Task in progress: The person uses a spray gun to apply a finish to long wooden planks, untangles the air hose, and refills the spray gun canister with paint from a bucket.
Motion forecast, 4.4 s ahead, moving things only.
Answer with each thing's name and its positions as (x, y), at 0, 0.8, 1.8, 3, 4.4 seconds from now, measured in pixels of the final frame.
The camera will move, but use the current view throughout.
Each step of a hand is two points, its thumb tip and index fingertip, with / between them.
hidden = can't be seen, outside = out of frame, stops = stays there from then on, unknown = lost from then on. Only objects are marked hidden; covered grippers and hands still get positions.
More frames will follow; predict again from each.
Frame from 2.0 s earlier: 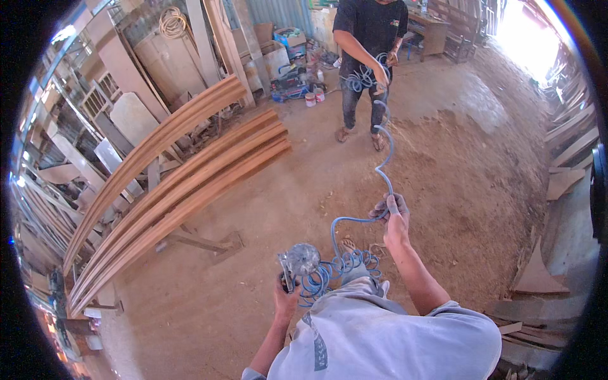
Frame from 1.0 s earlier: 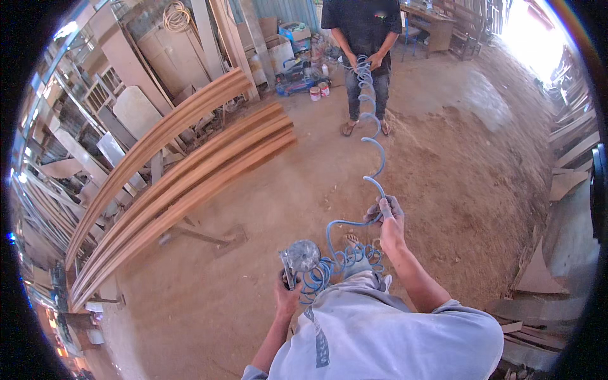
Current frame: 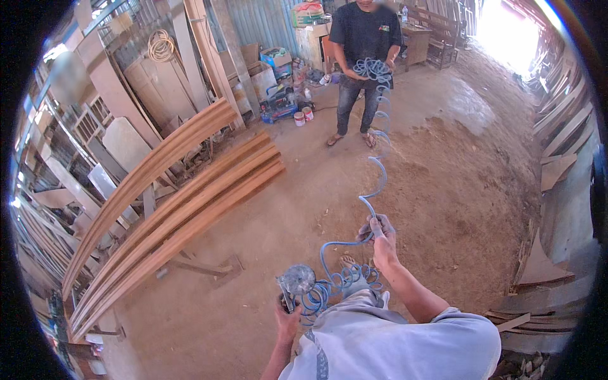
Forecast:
metal spray gun with canister: (295, 284) (294, 285) (278, 297) (279, 311) (288, 312)
blue coiled air hose: (373, 223) (371, 226) (356, 222) (341, 234) (347, 236)
round canister lid: (299, 278) (299, 279) (273, 295) (284, 305) (292, 306)
left hand: (300, 306)/(289, 294) (300, 307)/(290, 296) (295, 312)/(285, 304) (283, 328)/(271, 316) (293, 330)/(279, 317)
right hand: (374, 219)/(369, 221) (372, 220)/(367, 222) (352, 222)/(350, 228) (338, 225)/(333, 232) (345, 228)/(340, 234)

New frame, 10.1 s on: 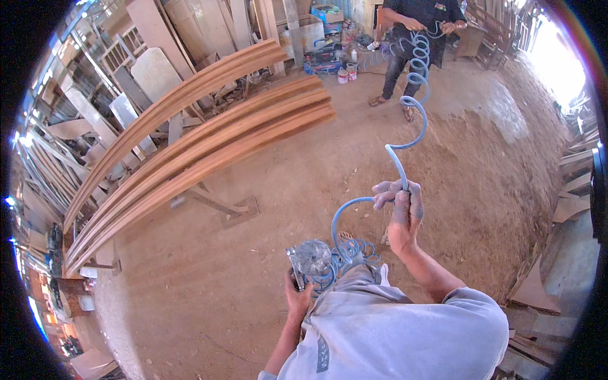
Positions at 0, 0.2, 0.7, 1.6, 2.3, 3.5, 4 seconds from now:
metal spray gun with canister: (307, 262) (304, 260) (304, 261) (303, 269) (304, 273) (202, 332) (162, 326)
blue coiled air hose: (404, 189) (410, 196) (405, 200) (374, 200) (372, 203) (276, 274) (245, 272)
round canister lid: (313, 256) (311, 256) (311, 256) (309, 264) (310, 267) (191, 332) (148, 329)
left hand: (311, 283)/(297, 267) (309, 281)/(295, 265) (306, 283)/(294, 267) (305, 289)/(292, 275) (309, 293)/(294, 279) (223, 334)/(214, 331) (180, 322)/(178, 325)
right hand: (402, 190)/(394, 187) (408, 199)/(399, 196) (406, 199)/(396, 197) (376, 196)/(370, 201) (371, 198)/(365, 204) (274, 275)/(276, 275) (238, 283)/(242, 281)

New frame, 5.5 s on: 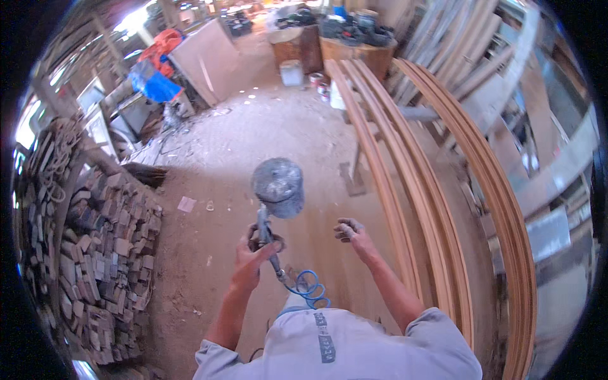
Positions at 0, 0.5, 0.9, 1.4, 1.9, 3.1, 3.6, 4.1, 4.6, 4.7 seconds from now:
metal spray gun with canister: (273, 204) (270, 227) (297, 157) (300, 127) (323, 113) (322, 128) (323, 159) (333, 181) (340, 182) (341, 182)
blue coiled air hose: (309, 288) (286, 270) (302, 220) (296, 182) hidden (336, 173) stops
round canister lid: (276, 180) (272, 213) (304, 147) (311, 124) (329, 99) (323, 128) (328, 162) (335, 184) (339, 186) (340, 186)
can of yellow-green paint with stirrer: hidden (330, 132) (330, 132) (330, 132) (330, 132) (330, 132) (330, 132) (354, 161) (352, 161) (350, 157)
left hand: (278, 246)/(269, 227) (272, 239)/(271, 228) (296, 175)/(290, 167) (298, 139)/(292, 132) (317, 119)/(314, 115) (318, 128)/(320, 129) (322, 159)/(321, 159) (332, 182)/(329, 181) (337, 185)/(334, 185) (337, 185)/(335, 185)
right hand: (345, 227)/(341, 225) (332, 249)/(332, 247) (329, 164)/(334, 153) (302, 118)/(308, 102) (324, 103)/(333, 96) (329, 126)/(323, 130) (347, 175)/(347, 179) (363, 191)/(368, 195) (364, 186)/(367, 187) (363, 179)/(365, 180)

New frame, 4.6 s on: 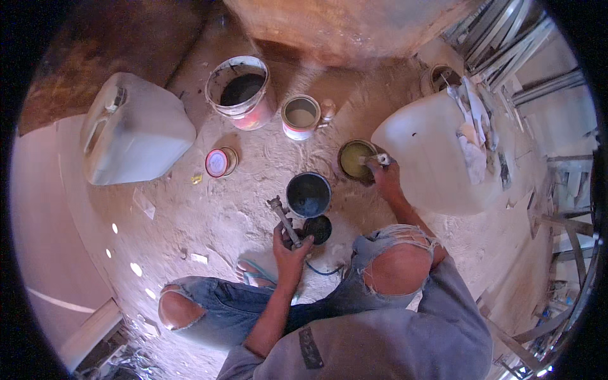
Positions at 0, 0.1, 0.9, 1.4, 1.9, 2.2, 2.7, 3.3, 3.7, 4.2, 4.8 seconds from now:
metal spray gun with canister: (300, 203) (304, 202) (333, 177) (340, 174) (342, 173) (344, 174) (345, 173) (342, 187) (310, 202) (317, 237) outside
blue coiled air hose: (323, 272) (323, 272) (323, 272) (323, 272) (323, 272) (323, 272) (323, 272) (323, 272) (323, 272) (353, 273) hidden
round canister lid: (317, 229) (319, 228) (345, 210) (349, 208) (351, 205) (352, 206) (354, 204) (347, 219) (332, 228) (373, 292) hidden
can of yellow-green paint with stirrer: (358, 160) (363, 159) (377, 140) (374, 133) (379, 121) (380, 121) (381, 122) (367, 130) (353, 151) (350, 159) (350, 159)
left hand: (312, 238)/(289, 222) (314, 237)/(292, 222) (341, 219)/(316, 199) (347, 215)/(317, 192) (350, 212)/(318, 189) (350, 214)/(318, 190) (351, 212)/(321, 190) (340, 228)/(316, 204) (321, 235)/(296, 216) (324, 267)/(294, 234) outside
right hand: (369, 160)/(371, 151) (374, 157)/(375, 146) (401, 132)/(403, 108) (407, 126)/(412, 97) (410, 118)/(414, 92) (410, 119)/(414, 93) (409, 119)/(415, 95) (392, 128)/(389, 122) (364, 153)/(365, 150) (380, 201)/(373, 204) unknown

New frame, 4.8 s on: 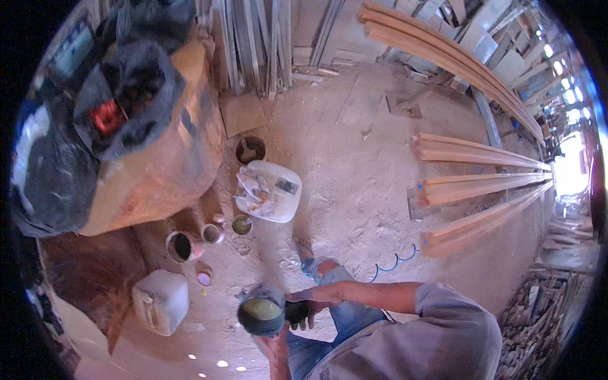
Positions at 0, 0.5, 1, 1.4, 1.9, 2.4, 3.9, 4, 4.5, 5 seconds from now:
metal spray gun with canister: (261, 313) (328, 329) (398, 341) (431, 321) (424, 320) (412, 330) (528, 330) (531, 334) (531, 352) (510, 319)
blue coiled air hose: (394, 261) (461, 297) (481, 318) (490, 308) (485, 305) (496, 289) (530, 307) (528, 310) (511, 321) (510, 314)
round canister lid: (296, 311) (403, 323) (444, 368) (480, 338) (469, 343) (453, 358) (538, 327) (541, 333) (541, 351) (520, 308)
left hand: (287, 323)/(268, 312) (338, 354)/(319, 333) (395, 363)/(390, 340) (424, 345)/(422, 324) (411, 340)/(415, 320) (401, 346)/(406, 329) (497, 346)/(499, 337) (497, 350)/(498, 343) (499, 353)/(499, 350) (479, 346)/(477, 341)
right hand: (287, 296)/(284, 318) (397, 342)/(398, 315) outside/(445, 368) (465, 354)/(480, 338) (454, 356)/(470, 338) (438, 368)/(459, 352) (514, 336)/(514, 332) (518, 338)/(515, 335) (523, 347)/(519, 346) (492, 344)/(493, 338)

